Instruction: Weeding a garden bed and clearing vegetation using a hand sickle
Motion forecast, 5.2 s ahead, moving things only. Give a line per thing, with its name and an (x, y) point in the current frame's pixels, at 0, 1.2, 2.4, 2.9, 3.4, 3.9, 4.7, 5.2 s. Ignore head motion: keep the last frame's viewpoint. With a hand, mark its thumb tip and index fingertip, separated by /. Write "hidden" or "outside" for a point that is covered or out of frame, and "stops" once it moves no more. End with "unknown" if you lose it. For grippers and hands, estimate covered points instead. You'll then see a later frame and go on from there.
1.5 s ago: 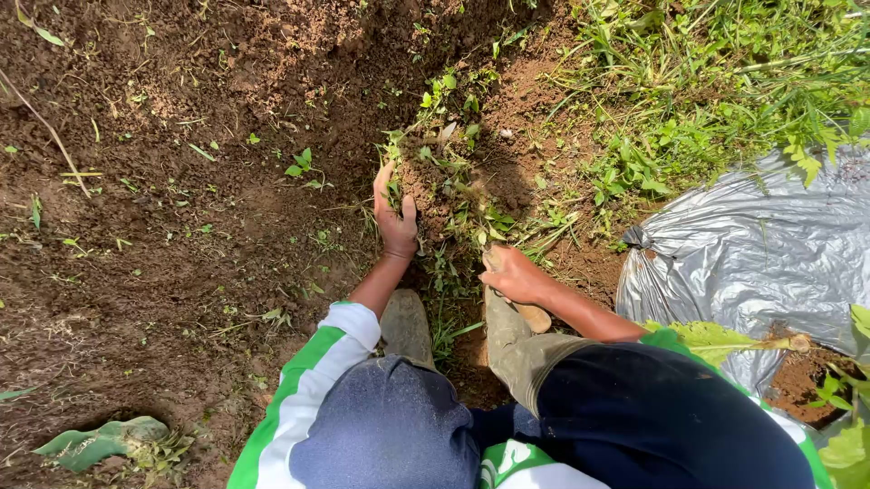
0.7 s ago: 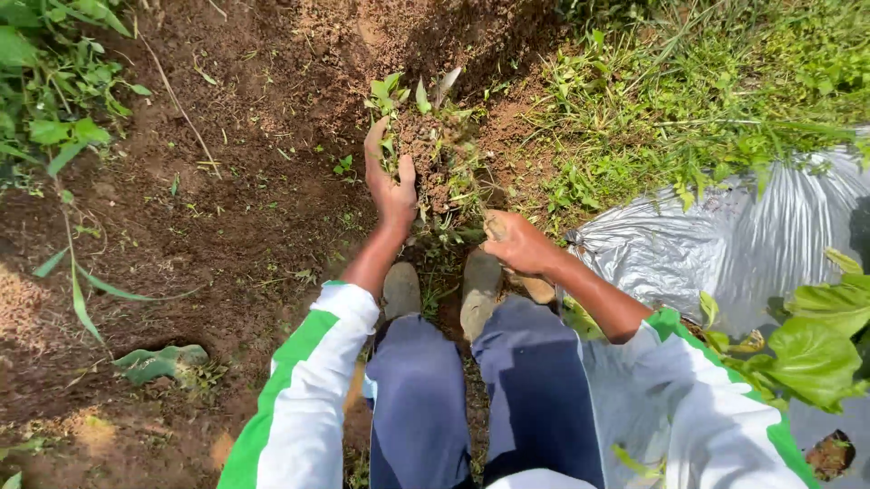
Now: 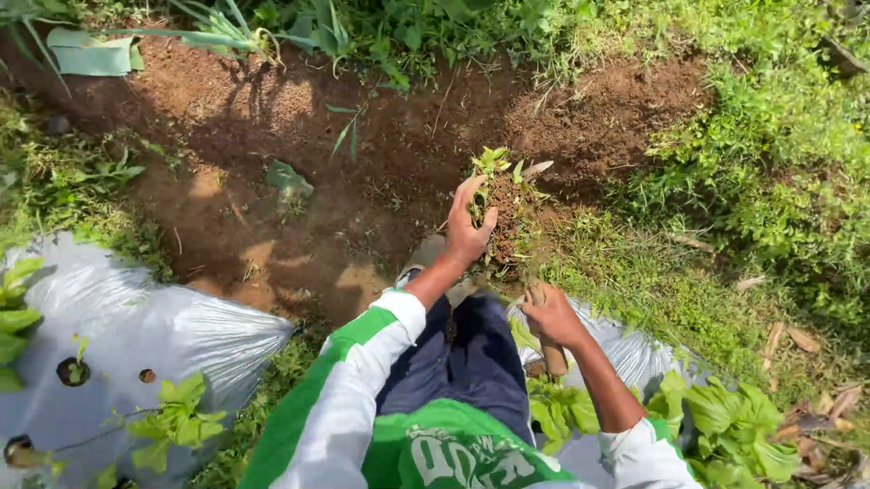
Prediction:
hand sickle with wooden handle: (526, 265) (269, 297) (14, 251) outside outside outside outside outside
clump of weeds and soil: (504, 215) (211, 291) outside outside outside outside outside outside
left hand: (495, 210)/(483, 174) (182, 287)/(156, 273) outside outside outside outside outside outside
right hand: (522, 310)/(526, 309) (311, 333)/(309, 332) (66, 261)/(57, 258) outside outside outside outside outside

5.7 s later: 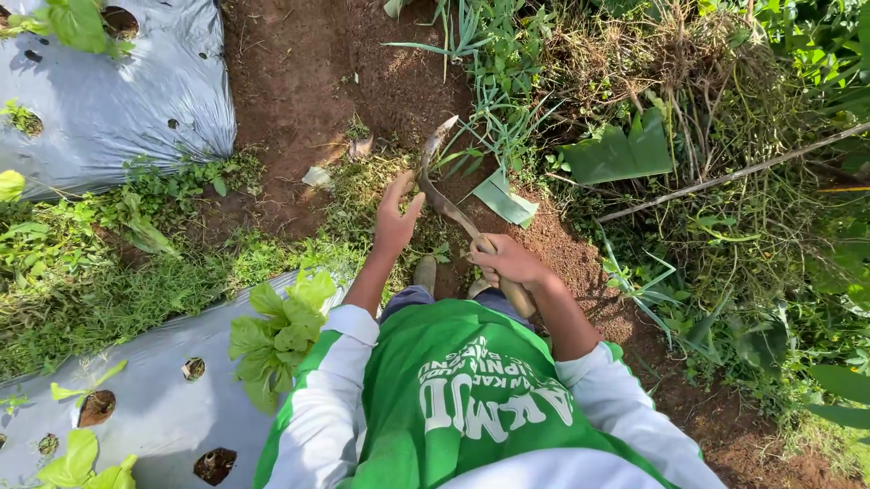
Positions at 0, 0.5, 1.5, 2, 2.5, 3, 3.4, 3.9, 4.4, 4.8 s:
hand sickle with wooden handle: (455, 215) (459, 217) (459, 224) (459, 231) (453, 239) (448, 247) (449, 243) (452, 237) (485, 212) (477, 216)
left hand: (419, 194)/(411, 170) (430, 177)/(423, 164) (436, 174)/(431, 167) (441, 175)/(437, 167) (447, 169)/(443, 163) (450, 149)/(446, 146) (426, 142)/(430, 148) (421, 145)/(420, 148) (441, 170)/(436, 160) (451, 165)/(446, 164)
right hand: (473, 260)/(476, 260) (472, 267)/(478, 266) (480, 282)/(486, 278) (482, 291)/(486, 285) (479, 299)/(479, 293) (474, 307)/(478, 300) (475, 296)/(478, 293) (474, 290)/(477, 287) (484, 259)/(477, 252) (482, 267)/(473, 257)

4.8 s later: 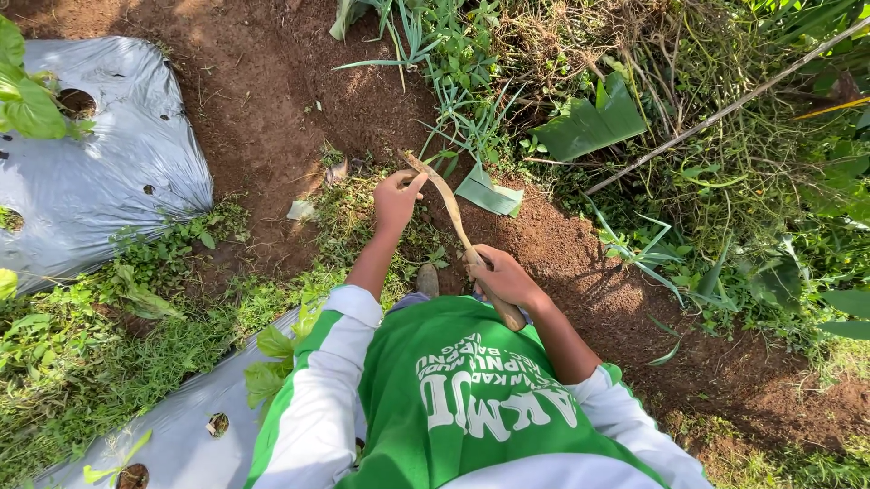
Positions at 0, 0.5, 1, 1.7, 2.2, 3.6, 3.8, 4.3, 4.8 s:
hand sickle with wooden handle: (457, 221) (497, 223) (536, 277) (512, 300) (507, 297) (641, 174) (656, 182) (698, 187) (664, 182)
pale green banana leaf piece: (489, 192) (489, 192) (489, 192) (489, 192) (508, 201) (588, 235) (553, 227) (521, 233) (528, 223)
left hand: (423, 175)/(418, 175) (402, 195)/(404, 205) (442, 242)/(438, 245) (469, 199)/(483, 181) (485, 212)/(491, 205) (575, 231)/(566, 217) (551, 217)/(526, 198) (503, 216)/(499, 210) (523, 221)/(511, 209)
right hand: (472, 271)/(462, 262) (494, 261)/(491, 258) (523, 301)/(519, 304) (501, 314)/(500, 311) (496, 308)/(493, 303) (587, 237)/(595, 234) (601, 232)/(610, 242) (620, 240)/(641, 238) (613, 237)/(618, 234)

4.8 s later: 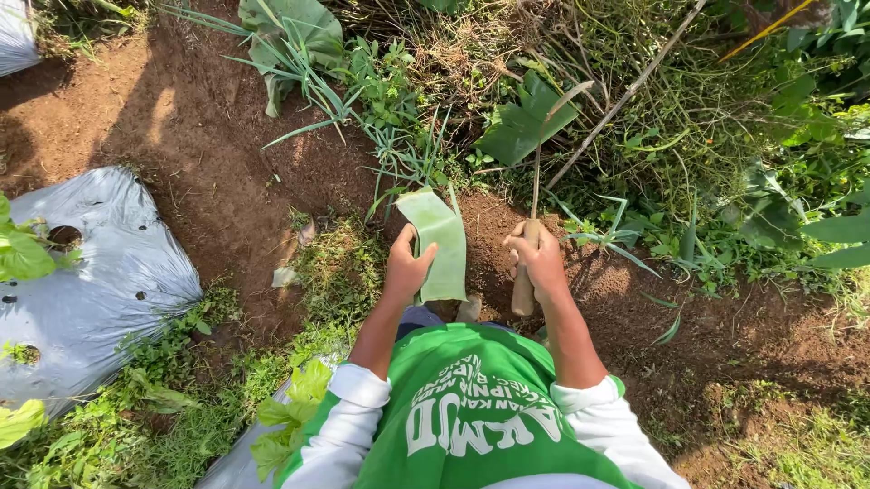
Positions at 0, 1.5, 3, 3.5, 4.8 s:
hand sickle with wooden handle: (537, 177) (459, 271) (425, 235) (434, 238) (400, 242)
pale green banana leaf piece: (438, 244) (441, 227) (414, 176) (417, 176) (419, 201)
left hand: (432, 244)/(422, 236) (427, 239)/(434, 227) (411, 199)/(402, 196) (429, 204)/(413, 194) (393, 209)/(389, 194)
right hand: (508, 239)/(513, 234) (486, 301)/(483, 305) (447, 296)/(446, 268) (445, 291)/(451, 283) (405, 276)/(402, 272)

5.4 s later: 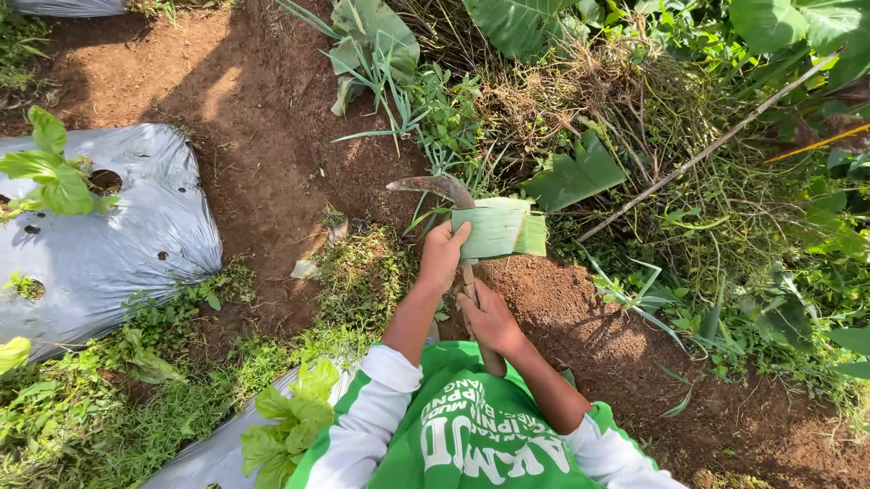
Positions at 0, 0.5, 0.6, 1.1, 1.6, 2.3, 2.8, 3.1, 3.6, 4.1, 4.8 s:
hand sickle with wooden handle: (466, 265) (444, 260) (442, 257) (441, 253) (444, 260) (446, 267) (448, 261) (434, 268) (426, 276) (415, 278) (414, 269)
pale green banana leaf piece: (496, 228) (469, 223) (468, 219) (468, 216) (476, 228) (483, 237) (480, 226) (459, 229) (447, 237) (432, 234) (423, 219)
left hand: (465, 224)/(469, 218) (442, 217)/(447, 214) (440, 212)/(446, 210) (438, 209)/(444, 205) (446, 215)/(446, 211) (450, 219)/(450, 208) (448, 212)/(443, 204) (426, 216)/(421, 210) (422, 238)/(429, 234) (400, 232)/(400, 227) (388, 216)/(395, 223)
right hand: (464, 292)/(462, 305) (447, 295)/(443, 303) (445, 291)/(440, 300) (443, 291)/(439, 297) (429, 284)/(452, 279) (468, 287)/(482, 284) (443, 310)/(446, 323) (437, 314)/(440, 327) (428, 322)/(443, 330) (421, 322)/(426, 336) (418, 325)/(426, 341)

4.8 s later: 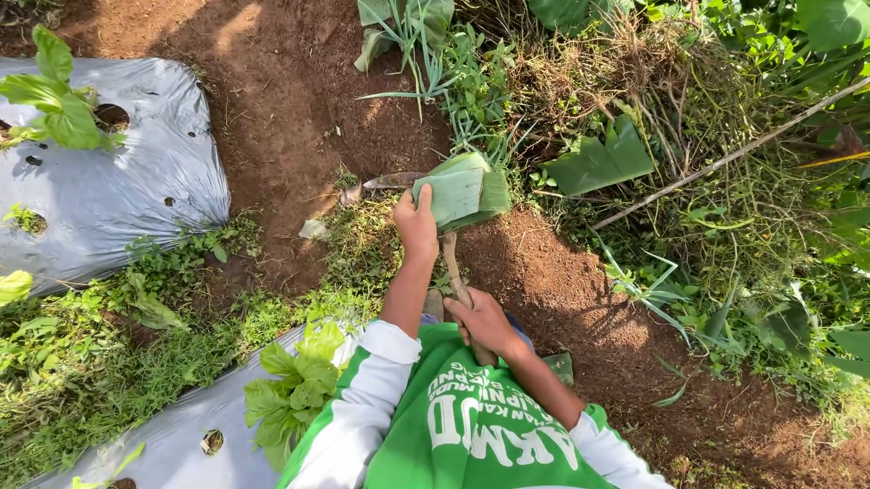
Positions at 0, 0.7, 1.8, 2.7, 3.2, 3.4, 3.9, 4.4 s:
hand sickle with wooden handle: (449, 243) (446, 238) (444, 239) (458, 238) (460, 234) (467, 235) (572, 235) (498, 243)
pale green banana leaf piece: (459, 192) (446, 182) (425, 173) (432, 169) (428, 165) (430, 163) (398, 175) (427, 214)
left hand: (424, 185)/(430, 193) (408, 180)/(412, 190) (384, 180)/(389, 190) (392, 179)/(396, 191) (388, 176)/(389, 181) (389, 173)/(390, 178) (364, 175)/(363, 175) (418, 205)/(413, 196)
right hand: (448, 301)/(454, 317) (444, 301)/(453, 320) (441, 307)/(456, 326) (449, 309)/(465, 328) (452, 309)/(466, 326) (454, 306)/(470, 326) (529, 281)/(533, 293) (498, 298)/(499, 315)

